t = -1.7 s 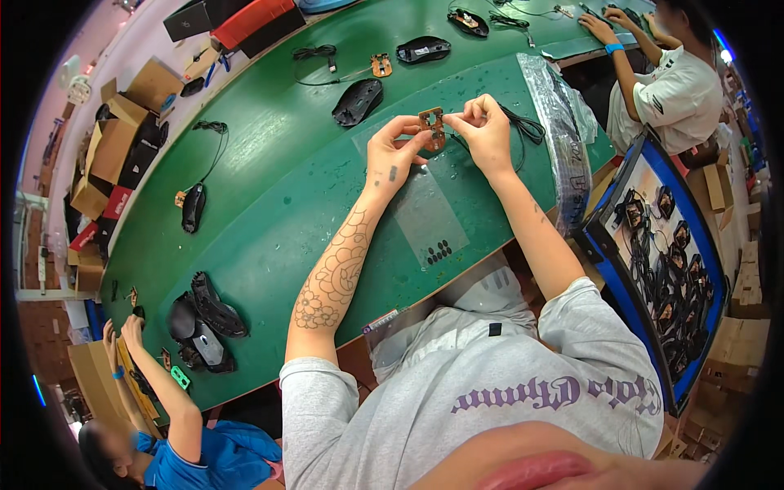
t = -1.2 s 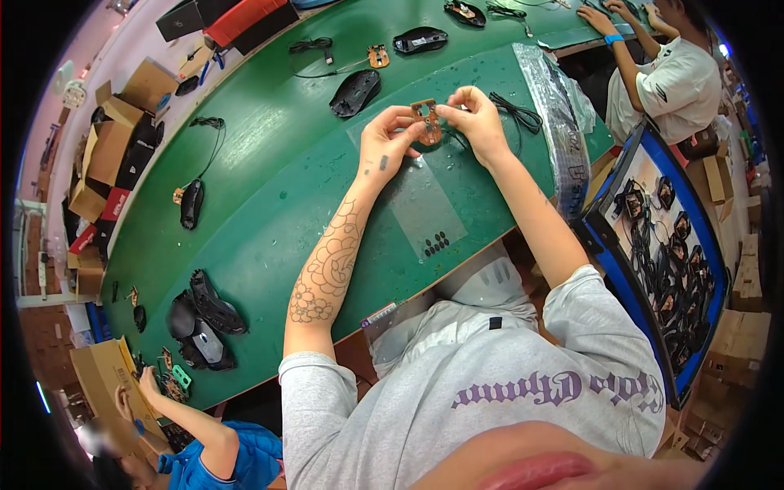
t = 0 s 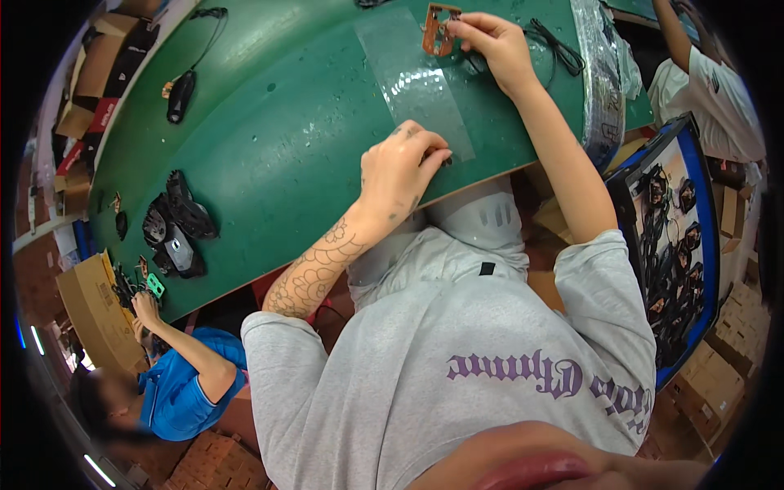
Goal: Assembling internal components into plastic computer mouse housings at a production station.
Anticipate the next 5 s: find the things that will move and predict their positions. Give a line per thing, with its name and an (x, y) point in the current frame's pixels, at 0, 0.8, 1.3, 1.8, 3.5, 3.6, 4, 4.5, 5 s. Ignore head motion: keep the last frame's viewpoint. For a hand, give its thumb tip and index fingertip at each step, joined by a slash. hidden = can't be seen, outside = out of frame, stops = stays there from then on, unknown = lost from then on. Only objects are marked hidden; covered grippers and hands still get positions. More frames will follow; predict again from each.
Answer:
orange circuit board with cable: (440, 31) (434, 37) (440, 35) (437, 36) hidden hidden outside outside outside
left hand: (440, 155)/(437, 153) (436, 125)/(431, 120) (415, 32)/(415, 28) (415, 33)/(408, 32) unknown
right hand: (456, 28)/(450, 26) (449, 35)/(445, 36) (455, 34)/(449, 33) (454, 37)/(450, 36) (527, 114)/(532, 101) (527, 112)/(531, 100) (526, 118)/(530, 107) (528, 120)/(531, 107) (523, 116)/(526, 104)

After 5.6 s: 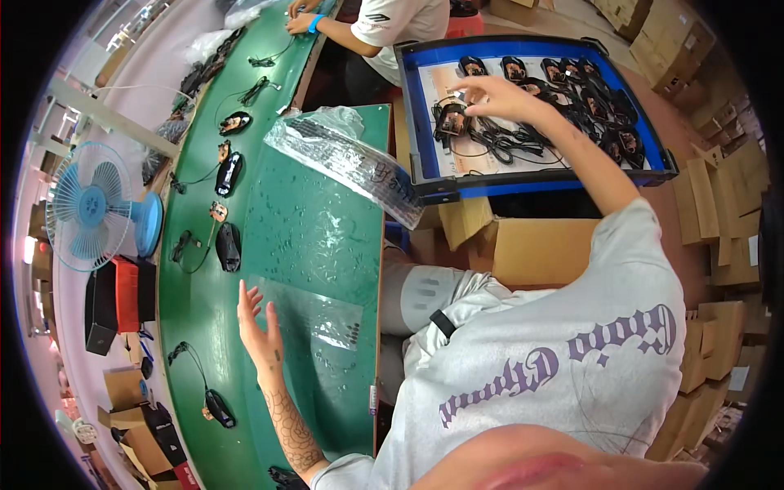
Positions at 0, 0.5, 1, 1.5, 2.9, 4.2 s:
orange circuit board with cable: (452, 120) (448, 127) (460, 81) (471, 109) hidden (453, 112)
black mouse bottom shell: (450, 119) (446, 127) (460, 81) (469, 111) hidden (453, 112)
left hand: (270, 308)/(246, 281) (271, 325)/(243, 301) (272, 327)/(248, 302) (288, 364)/(263, 342) (352, 439)/(334, 435) (295, 393)/(290, 379)
right hand: (467, 113)/(451, 100) (469, 126)/(432, 127) (481, 91)/(445, 80) (476, 105)/(441, 93) (395, 49)/(393, 46) (467, 110)/(439, 101)

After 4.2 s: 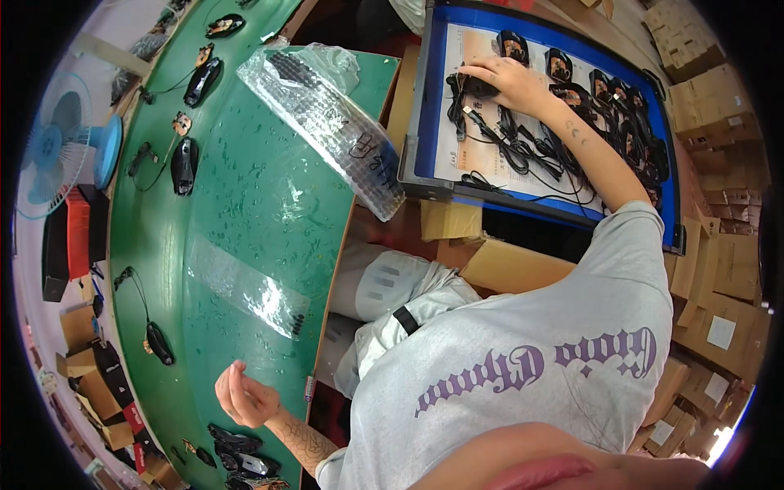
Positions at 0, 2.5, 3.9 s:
orange circuit board with cable: (478, 86) hidden (222, 320)
black mouse bottom shell: (478, 86) hidden (237, 262)
left hand: (232, 377)/(228, 367) (191, 382)/(179, 369) (247, 291)/(231, 287)

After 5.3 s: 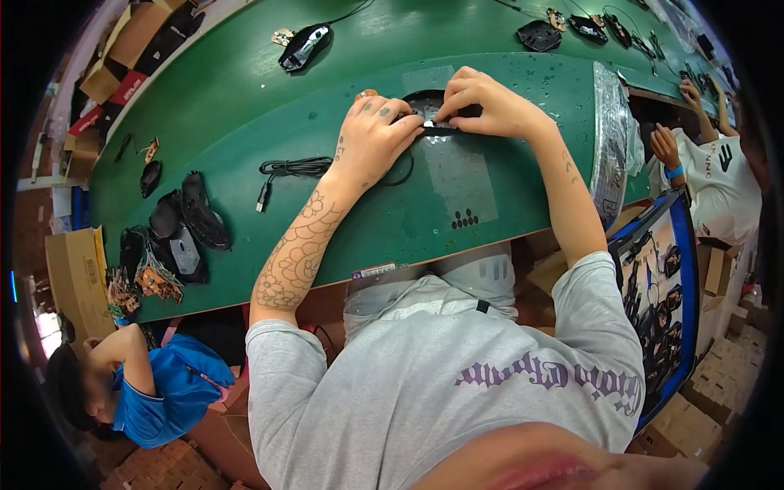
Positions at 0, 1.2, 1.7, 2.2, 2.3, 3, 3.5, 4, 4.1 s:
black mouse bottom shell: (435, 110) (441, 113) (432, 104) (434, 103) (435, 105) (460, 115) (455, 104) (446, 95) (452, 102)
small clear plastic lens: (431, 121) (431, 121) (432, 105) (435, 101) (437, 91) (445, 65) (475, 48) (460, 86) (452, 97)
left hand: (419, 128)/(418, 121) (431, 137)/(428, 131) (429, 135)/(434, 123) (423, 142)/(437, 129) (422, 142)/(434, 128) (441, 167)/(461, 160) (491, 151)/(505, 126) (486, 142)/(500, 117) (482, 137)/(503, 120)
right hand: (461, 118)/(445, 116) (468, 117)/(460, 112) (456, 103)/(445, 94) (452, 99)/(446, 93) (453, 95)/(449, 89) (455, 74)/(453, 68) (480, 58)/(480, 52) (476, 89)/(475, 84) (471, 101)/(471, 96)

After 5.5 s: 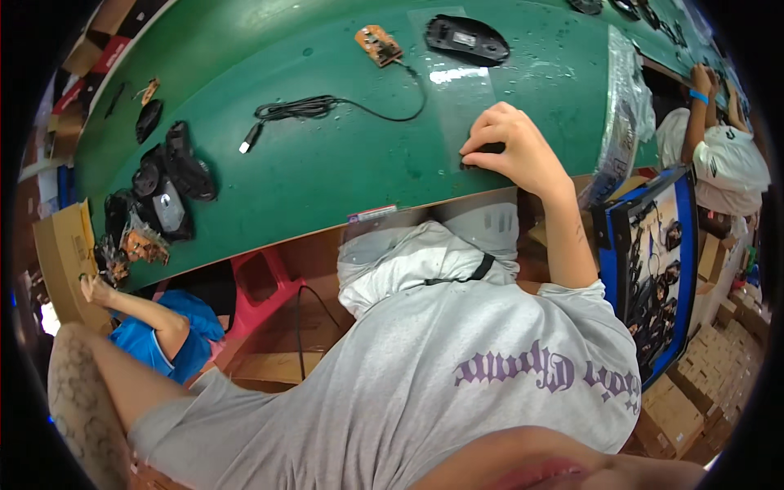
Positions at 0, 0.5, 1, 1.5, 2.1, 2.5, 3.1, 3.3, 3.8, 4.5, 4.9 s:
orange circuit board with cable: (379, 45) (383, 49) (374, 54) (442, 95) (456, 127) (456, 130) (457, 130) (458, 129) (458, 130) (459, 129) (465, 121)
small black oval pad: hidden hidden hidden hidden (489, 122) (473, 120) (474, 117) (473, 116) (474, 116) (472, 115) hidden
right hand: (470, 159)/(470, 153) (473, 160)/(475, 157) (474, 160)/(476, 156) (476, 164)/(478, 158) (491, 131)/(493, 123) (480, 126)/(490, 118) (483, 126)/(514, 131) (482, 125)/(514, 132) (481, 124)/(515, 132) (479, 124)/(514, 140) (483, 114)/(485, 117)

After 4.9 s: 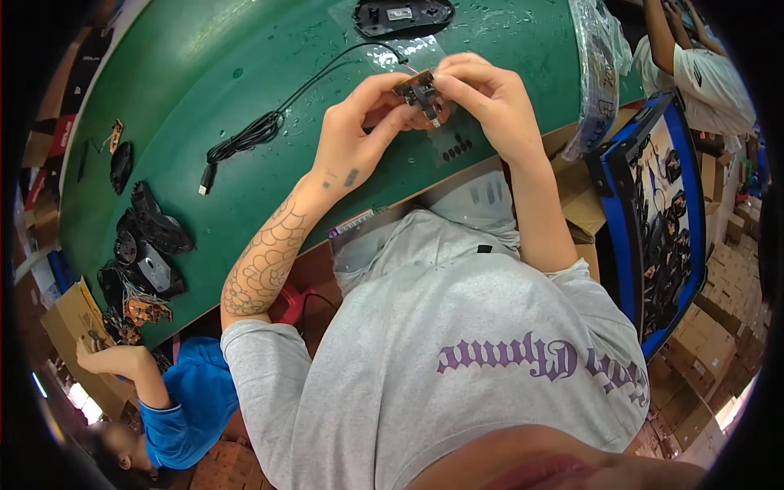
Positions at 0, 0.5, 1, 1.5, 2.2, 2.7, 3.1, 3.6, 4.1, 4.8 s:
orange circuit board with cable: (421, 98) (438, 88) (429, 87) (436, 95) (436, 96) (437, 98) (438, 95) (463, 40) hidden outside
black mouse bottom shell: (403, 15) (403, 15) (403, 15) (403, 15) (403, 15) (403, 15) (403, 15) (403, 15) (371, 12) outside
left hand: (416, 121)/(419, 89) (446, 149)/(446, 140) (450, 152)/(448, 149) (406, 107)/(404, 101) (410, 100)/(406, 93) (411, 102)/(406, 93) (415, 100)/(410, 100) outside (329, 10)/(329, 10) outside
right hand: (439, 86)/(443, 88) (454, 77)/(449, 75) (448, 82)/(446, 78) (452, 86)/(450, 82) (453, 90)/(448, 84) (452, 92)/(448, 86) (455, 92)/(450, 83) (483, 35)/(469, 26) unknown

